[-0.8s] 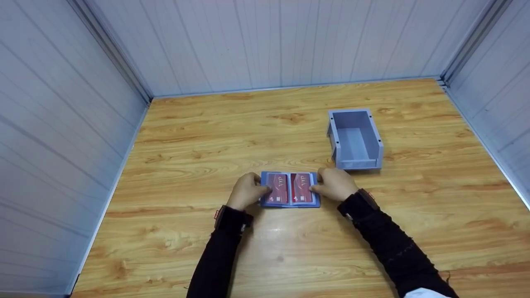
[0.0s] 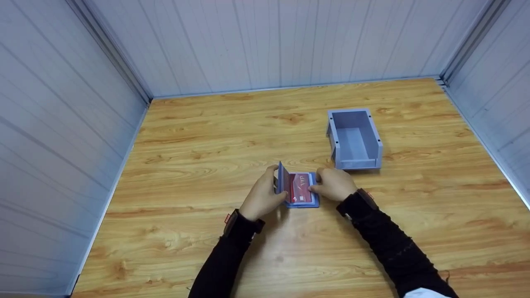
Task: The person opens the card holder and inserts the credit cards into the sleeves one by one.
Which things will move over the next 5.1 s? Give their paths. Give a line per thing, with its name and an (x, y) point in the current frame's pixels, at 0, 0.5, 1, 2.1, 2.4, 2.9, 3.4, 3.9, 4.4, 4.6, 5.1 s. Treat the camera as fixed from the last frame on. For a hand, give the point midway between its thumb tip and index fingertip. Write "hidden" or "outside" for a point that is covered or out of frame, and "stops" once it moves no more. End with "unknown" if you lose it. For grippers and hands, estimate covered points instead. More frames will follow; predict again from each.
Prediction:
left hand: (279, 177) (295, 182) (303, 188) (299, 188) stops

